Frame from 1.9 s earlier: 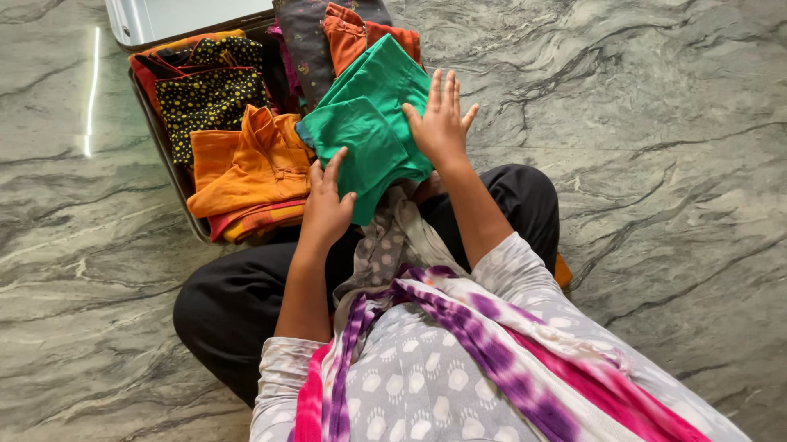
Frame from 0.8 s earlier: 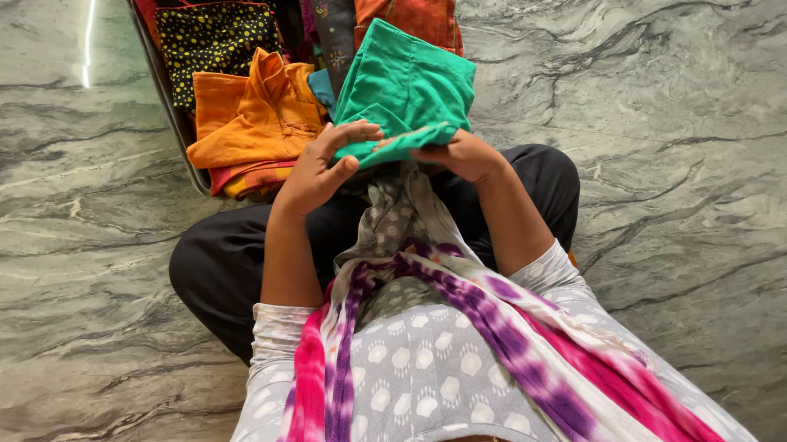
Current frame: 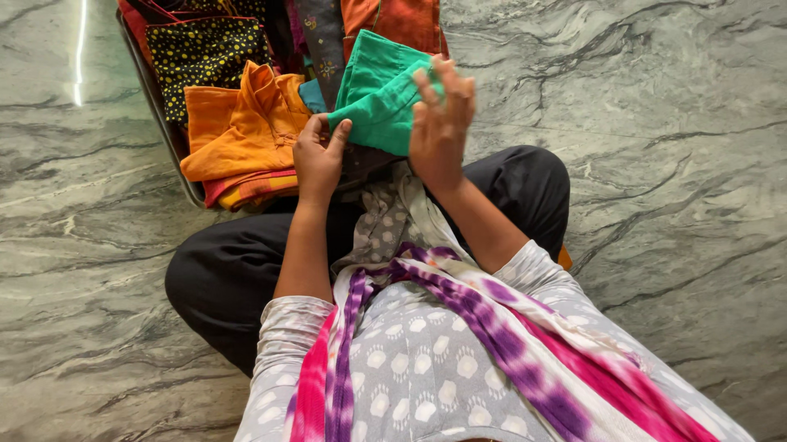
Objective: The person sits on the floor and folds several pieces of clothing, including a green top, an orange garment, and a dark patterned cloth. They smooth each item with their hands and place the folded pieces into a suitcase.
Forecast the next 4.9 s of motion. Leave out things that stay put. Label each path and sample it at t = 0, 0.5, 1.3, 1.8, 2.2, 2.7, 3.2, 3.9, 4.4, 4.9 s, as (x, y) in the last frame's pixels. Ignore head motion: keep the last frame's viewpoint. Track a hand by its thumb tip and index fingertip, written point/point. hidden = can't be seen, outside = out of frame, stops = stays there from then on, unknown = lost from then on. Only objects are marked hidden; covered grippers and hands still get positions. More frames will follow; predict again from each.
green top: (384, 96) (401, 113) (401, 109) (383, 131) (390, 149) (340, 151) (370, 162) (362, 186) (381, 136) (367, 94)
left hand: (348, 120)/(343, 122) (363, 133)/(346, 141) (361, 142)/(343, 125) (357, 152)/(314, 108) (366, 166)/(368, 148) (337, 163)/(341, 132) (386, 167)/(388, 143) (361, 166)/(320, 107) (333, 180)/(328, 164) (301, 149)/(277, 128)
right hand: (422, 104)/(419, 74) (374, 116)/(412, 64) (375, 182)/(376, 115) (402, 157)/(388, 150) (443, 118)/(408, 122) (437, 119)/(418, 88) (435, 119)/(384, 106) (399, 189)/(360, 177) (453, 116)/(439, 102) (440, 39)/(439, 22)

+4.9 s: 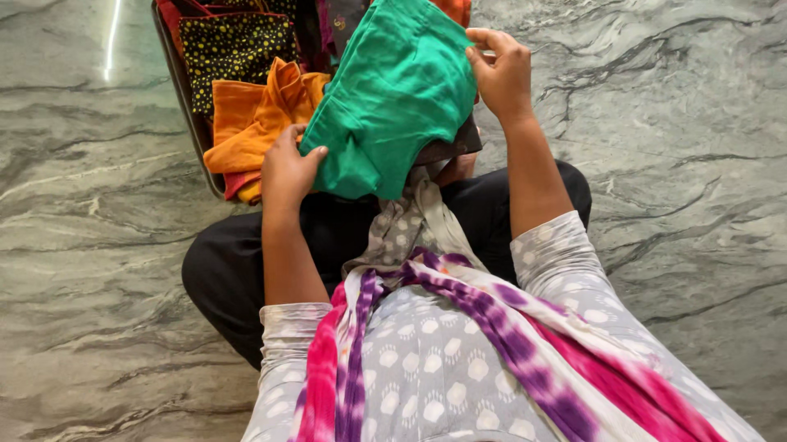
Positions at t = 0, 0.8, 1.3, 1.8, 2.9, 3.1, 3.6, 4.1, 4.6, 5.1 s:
green top: (393, 98) (402, 95) (416, 84) (409, 87) (412, 87) (410, 88) (409, 91) (406, 89) (419, 80) (415, 85)
left hand: (325, 148)/(303, 126) (325, 143)/(334, 115) (387, 143)/(360, 119) (404, 163)/(367, 127) (406, 167)/(404, 150) (410, 167)/(408, 149) (413, 164)/(415, 160) (412, 166)/(416, 159) (421, 174)/(427, 171) (423, 172)/(432, 170)
right hand: (469, 49)/(469, 31) (372, 175)/(368, 135) (447, 84)/(440, 79) (440, 80)/(428, 65) (370, 88)/(377, 43) (377, 56)/(392, 10) (411, 104)/(419, 62) (430, 74)/(447, 65) (375, 120)/(382, 74) (379, 63)/(394, 12)

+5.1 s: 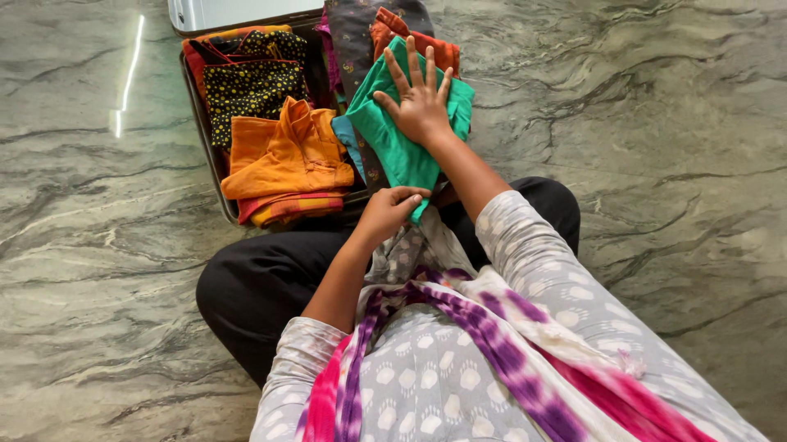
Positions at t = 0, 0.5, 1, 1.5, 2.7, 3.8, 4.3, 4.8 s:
green top: (409, 117) (409, 131) (414, 112) (415, 145) (408, 139) (397, 136) (399, 138) (399, 102)
left hand: (419, 197)/(427, 195) (409, 193)/(426, 185) (399, 169)/(380, 126) (364, 178)/(382, 148) (382, 161)/(362, 168) (374, 157)/(354, 165) (360, 153)/(345, 166) (170, 172)/(173, 181)
right hand: (375, 97)/(388, 51) (418, 212)/(400, 166) (432, 135)/(425, 124) (431, 200)/(412, 195) (434, 147)/(447, 141) (422, 127)/(457, 81) (385, 181)/(377, 136) (434, 68)/(412, 58)

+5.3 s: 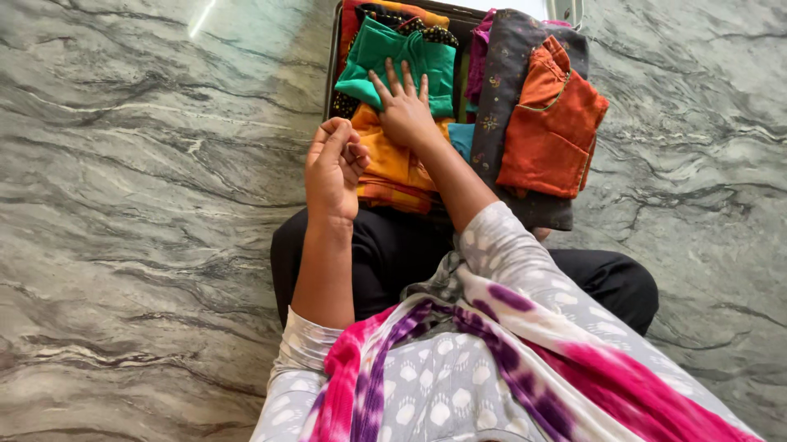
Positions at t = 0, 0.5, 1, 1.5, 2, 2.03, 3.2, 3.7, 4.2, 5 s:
rust-orange blouse with green trim: (553, 125) (553, 125) (553, 125) (553, 125) (553, 125) (553, 125) (623, 155) (528, 188) (524, 166) (513, 157)
left hand: (343, 127)/(343, 127) (341, 123)/(344, 122) (377, 121)/(379, 122) (433, 196)/(433, 187) (444, 200)/(442, 194) (444, 200)/(442, 194) (459, 199)/(440, 199) (459, 160)/(467, 141) (465, 170)/(469, 146) (414, 148)/(395, 119)
right hand: (385, 113)/(371, 73) (350, 135)/(351, 89) (362, 177)/(369, 149) (448, 212)/(450, 188) (451, 198)/(453, 195) (451, 200)/(453, 198) (562, 161)/(553, 125) (545, 178)/(540, 144) (469, 183)/(492, 129) (558, 136)/(563, 122)

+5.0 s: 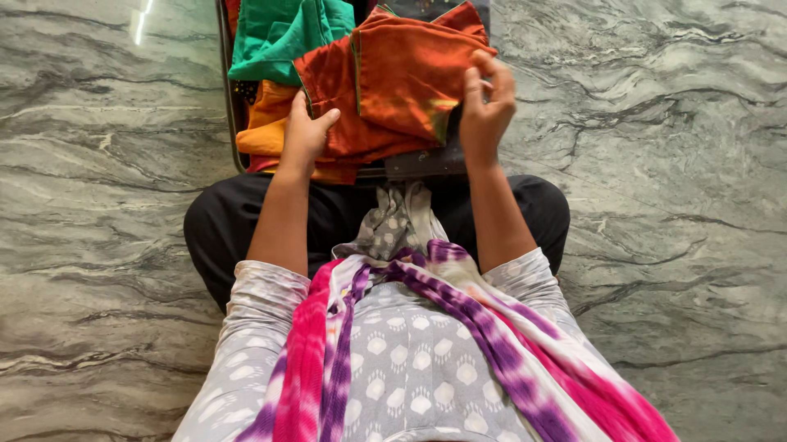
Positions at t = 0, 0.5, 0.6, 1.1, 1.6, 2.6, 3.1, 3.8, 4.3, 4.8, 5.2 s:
rust-orange blouse with green trim: (393, 86) (392, 79) (390, 80) (386, 81) (390, 77) (389, 74) (389, 68) (387, 69) (388, 72) (408, 97) (422, 79)
left hand: (338, 106)/(315, 78) (347, 111)/(299, 76) (346, 109)/(292, 71) (357, 96)/(369, 89) (364, 114)/(370, 104) (364, 114)/(366, 108) (365, 119)/(367, 112) (381, 110)/(376, 97) (368, 103)/(376, 87) (368, 118)/(373, 81) (372, 110)/(366, 87)
right hand: (474, 71)/(477, 55) (378, 121)/(381, 81) (383, 106)/(386, 80) (422, 91)/(403, 99) (374, 132)/(362, 97) (375, 147)/(366, 90) (373, 147)/(367, 88) (366, 144)/(374, 109) (391, 126)/(390, 102) (476, 116)/(462, 80) (518, 60)/(493, 36)

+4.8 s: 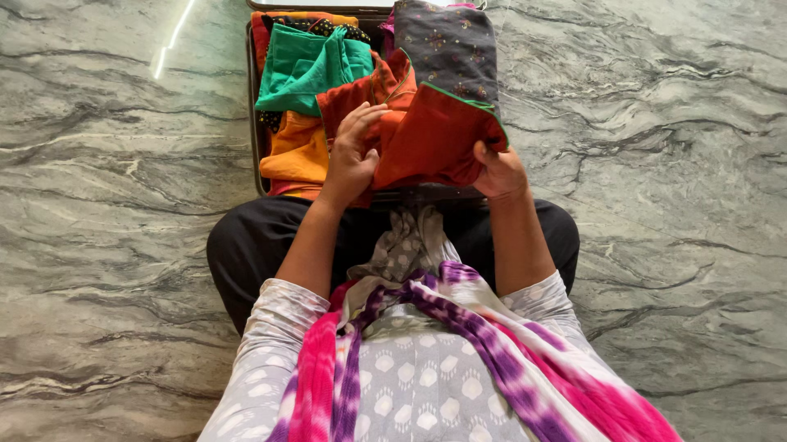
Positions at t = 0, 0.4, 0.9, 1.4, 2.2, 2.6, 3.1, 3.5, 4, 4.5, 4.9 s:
rust-orange blouse with green trim: (416, 129) (430, 113) (435, 118) (431, 122) (409, 132) (411, 131) (414, 126) (436, 137) (488, 173) (533, 207) (556, 40)
left hand: (378, 148)/(383, 115) (382, 141)/(377, 121) (350, 139)/(344, 135) (365, 160)/(372, 146) (383, 164)/(373, 154) (386, 172)/(373, 159) (372, 159)/(378, 146) (391, 163)/(387, 145) (371, 163)/(387, 122) (375, 167)/(368, 145) (400, 28)/(410, 22)
right hand: (479, 144)/(465, 112) (516, 93)/(492, 73) (526, 112)/(514, 79) (513, 102)/(535, 67) (454, 99)/(459, 85) (464, 76)/(469, 71) (469, 97)/(481, 82) (540, 158)/(538, 119) (636, 142)/(670, 154) (696, 107)/(734, 101) (753, 69)/(776, 69)

